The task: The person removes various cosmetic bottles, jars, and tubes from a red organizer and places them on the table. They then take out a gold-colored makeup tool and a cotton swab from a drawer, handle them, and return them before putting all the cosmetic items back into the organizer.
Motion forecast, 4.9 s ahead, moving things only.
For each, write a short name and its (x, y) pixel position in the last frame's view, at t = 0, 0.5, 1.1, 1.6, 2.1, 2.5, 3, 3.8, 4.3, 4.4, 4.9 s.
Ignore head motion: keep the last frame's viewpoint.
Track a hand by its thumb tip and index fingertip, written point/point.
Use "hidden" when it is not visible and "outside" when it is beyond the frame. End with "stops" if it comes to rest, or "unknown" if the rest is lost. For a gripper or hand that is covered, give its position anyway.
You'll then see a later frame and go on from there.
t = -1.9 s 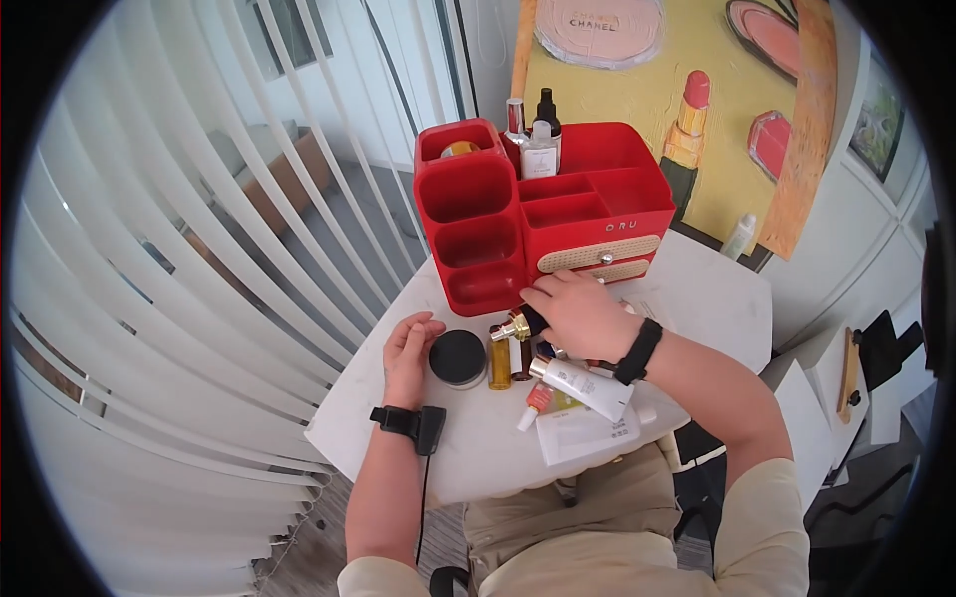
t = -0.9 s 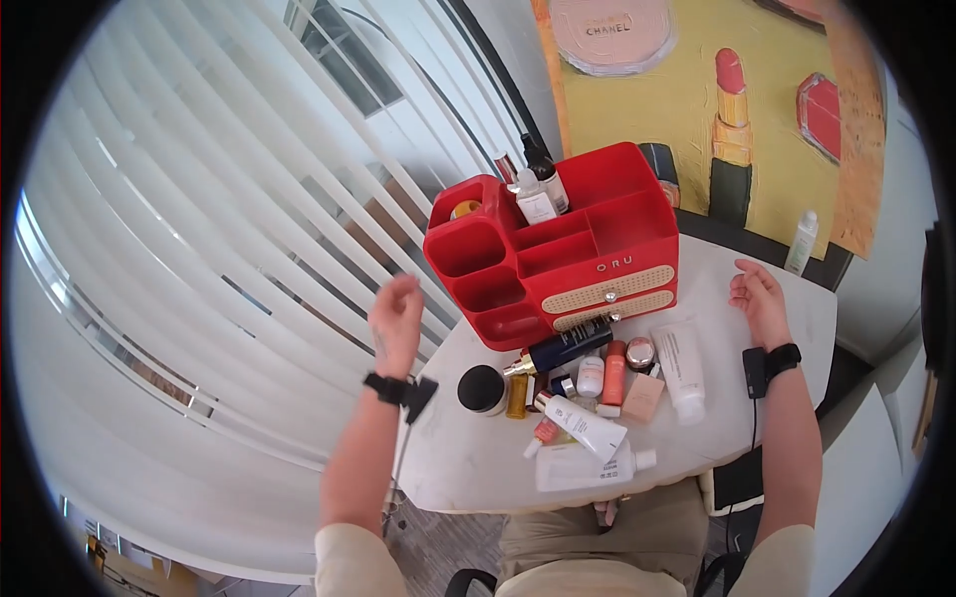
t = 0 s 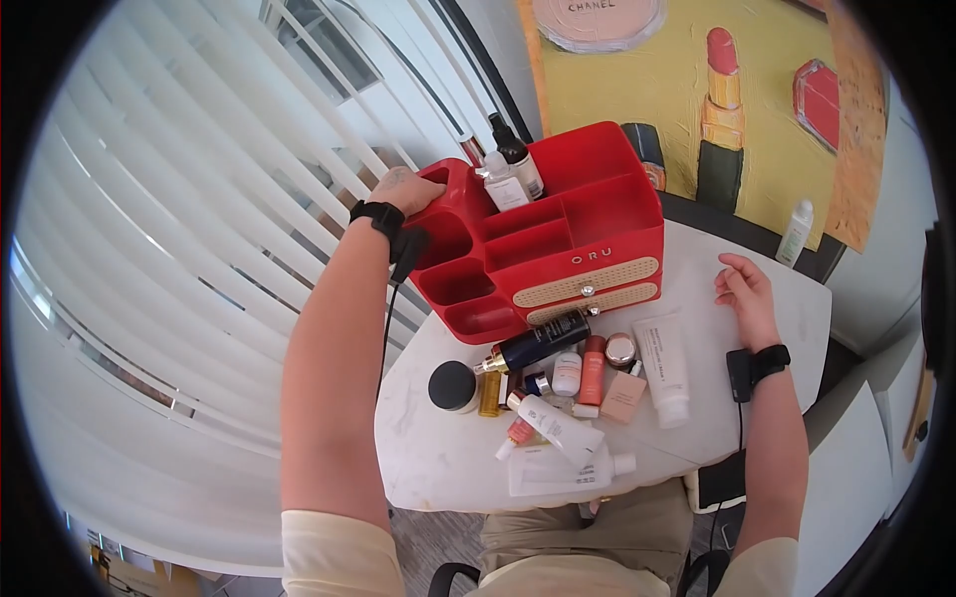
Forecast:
round amber jar: (412, 215) (399, 230) (462, 447) (482, 434) stops
small clear bottle with white label: (503, 185) (503, 185) (503, 185) (503, 185) (503, 185) (503, 185) (503, 185) (492, 186) (587, 380) (588, 381) (605, 398)
left hand: (441, 190)/(423, 197) (405, 235)/(387, 208) (453, 446)/(456, 430) (450, 436)/(458, 424) (381, 362)/(388, 355) (383, 355)/(391, 346) (387, 354)/(399, 345) (394, 354)/(404, 346) stops
right hand: (730, 272)/(719, 261) (731, 270)/(721, 258) (733, 268)/(723, 257) (733, 268)/(723, 259) (737, 268)/(730, 258) (726, 270)/(720, 264) (520, 193)/(522, 157) (490, 174)/(511, 155) (577, 370)/(588, 360) (578, 369)/(590, 353) (622, 402)/(625, 370)

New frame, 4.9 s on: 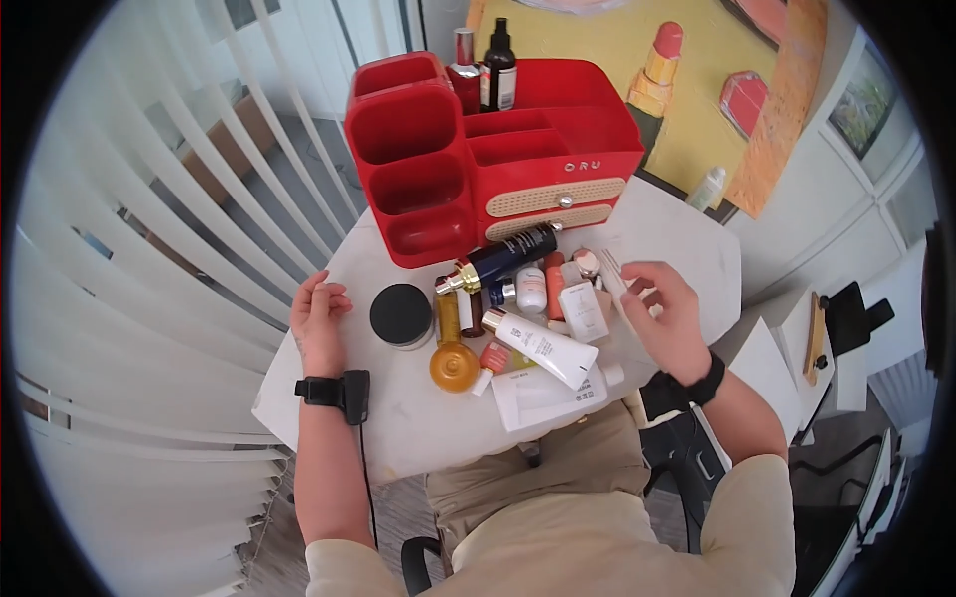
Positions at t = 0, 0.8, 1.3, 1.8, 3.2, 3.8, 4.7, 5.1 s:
dark spray bottle with cream label: (499, 73) (499, 73) (499, 73) (499, 73) (499, 73) (499, 73) (525, 76) (543, 49)
shiny silver bottle: (465, 70) (465, 70) (465, 70) (465, 70) (465, 70) (465, 70) (486, 77) (494, 73)
left hand: (322, 283)/(329, 272) (327, 288)/(326, 274) (330, 289)/(331, 274) (330, 290)/(330, 276) (328, 291)/(327, 280) (503, 45)/outside (519, 42)/(497, 52) outside/(505, 15)
right hand: (626, 303)/(628, 271) (599, 411)/(621, 368) (679, 302)/(678, 288) (686, 307)/(683, 299) (703, 247)/(690, 247) (682, 198)/(663, 190) (668, 202)/(656, 193) (665, 204)/(653, 194)

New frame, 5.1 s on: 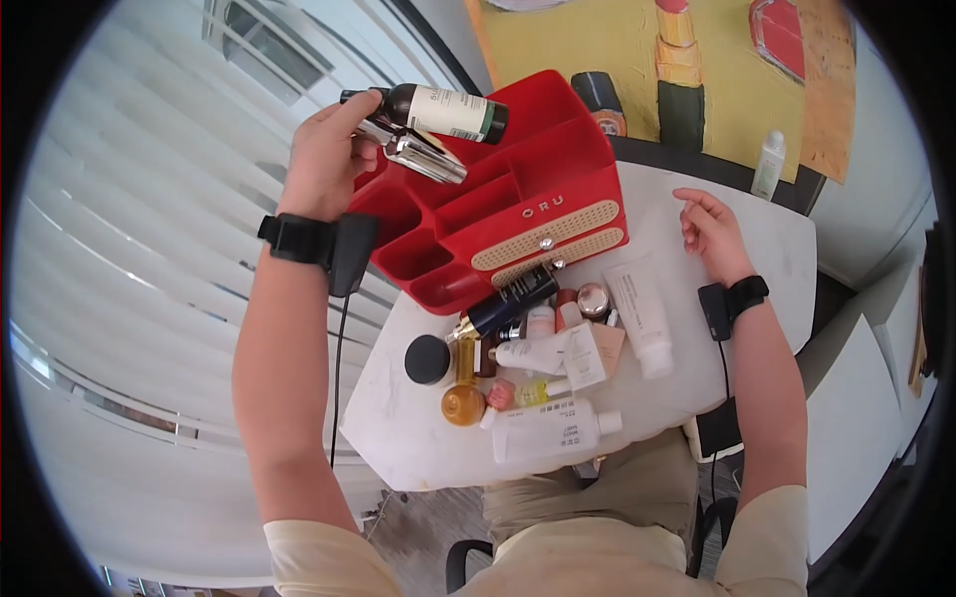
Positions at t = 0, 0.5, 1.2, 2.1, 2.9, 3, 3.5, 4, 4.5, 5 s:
dark spray bottle with cream label: (441, 112) (484, 340) (486, 346) (566, 290) (516, 298) (508, 310) (512, 323) stops
shiny silver bottle: (418, 152) (459, 354) (452, 362) (505, 386) (528, 381) stops
left hand: (368, 94)/(380, 110) (452, 333)/(430, 329) (456, 371)/(443, 342) (558, 404)/(557, 393) (540, 481)/(546, 449) (536, 477)/(543, 444) (526, 475)/(534, 447) (378, 411)/(354, 390) (375, 330)/(397, 317) (368, 329)/(393, 317)
right hand: (687, 207)/(674, 197) (685, 210)/(673, 198) (488, 386)/(486, 337) (576, 278)/(582, 290) (529, 289)/(529, 277) (519, 302)/(521, 282) (549, 306)/(555, 298) (692, 206)/(677, 209) (693, 207)/(668, 195) (691, 207)/(669, 193)

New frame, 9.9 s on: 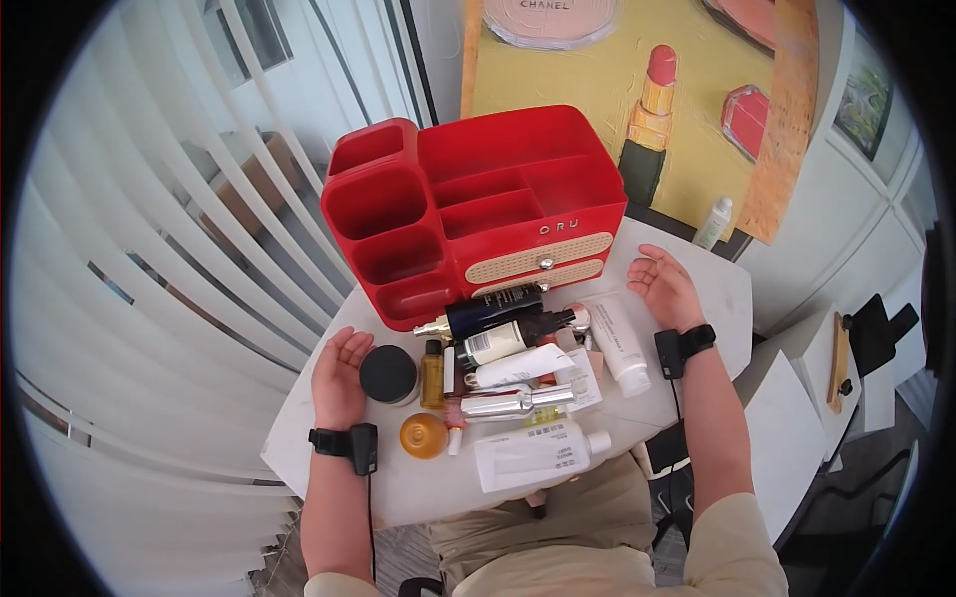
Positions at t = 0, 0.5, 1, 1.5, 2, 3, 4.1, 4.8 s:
left hand: (329, 341)/(351, 330) (330, 341)/(351, 328) (330, 341)/(351, 329) (332, 340)/(351, 329) (330, 342)/(350, 329) (326, 344)/(341, 329) (296, 538)/(304, 518) (319, 456)/(330, 444)

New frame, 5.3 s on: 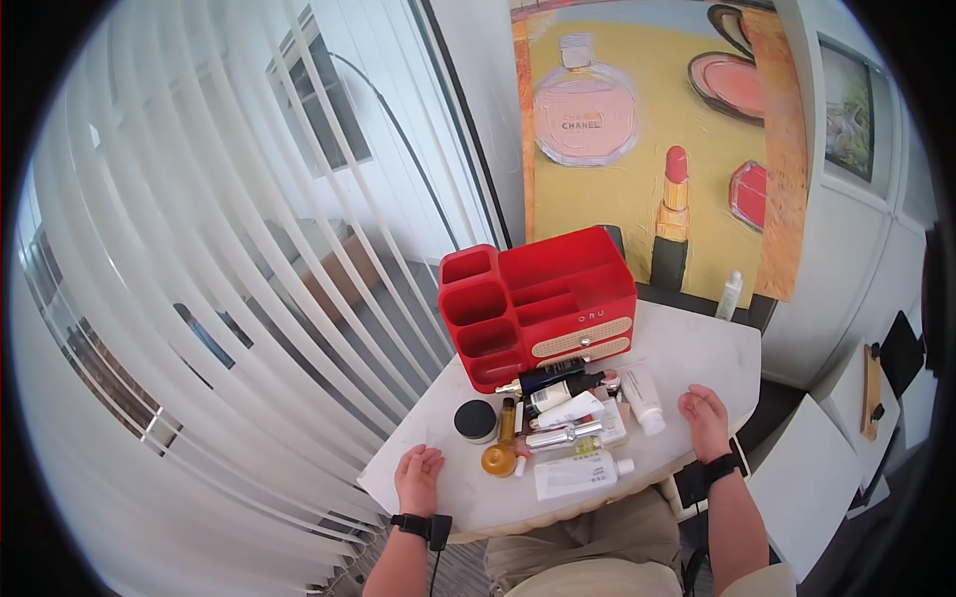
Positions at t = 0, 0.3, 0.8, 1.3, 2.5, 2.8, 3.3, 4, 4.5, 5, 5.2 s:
left hand: (415, 453)/(423, 447) (415, 455)/(423, 449) (422, 455)/(426, 447) (418, 429)/(426, 421) (441, 390)/(457, 385) (443, 390)/(458, 385) stops
right hand: (696, 399)/(691, 391) (694, 399)/(689, 392) (692, 401)/(687, 393) (690, 401)/(686, 394) (688, 403)/(683, 396) (684, 405)/(680, 399) (683, 404)/(678, 399) stops

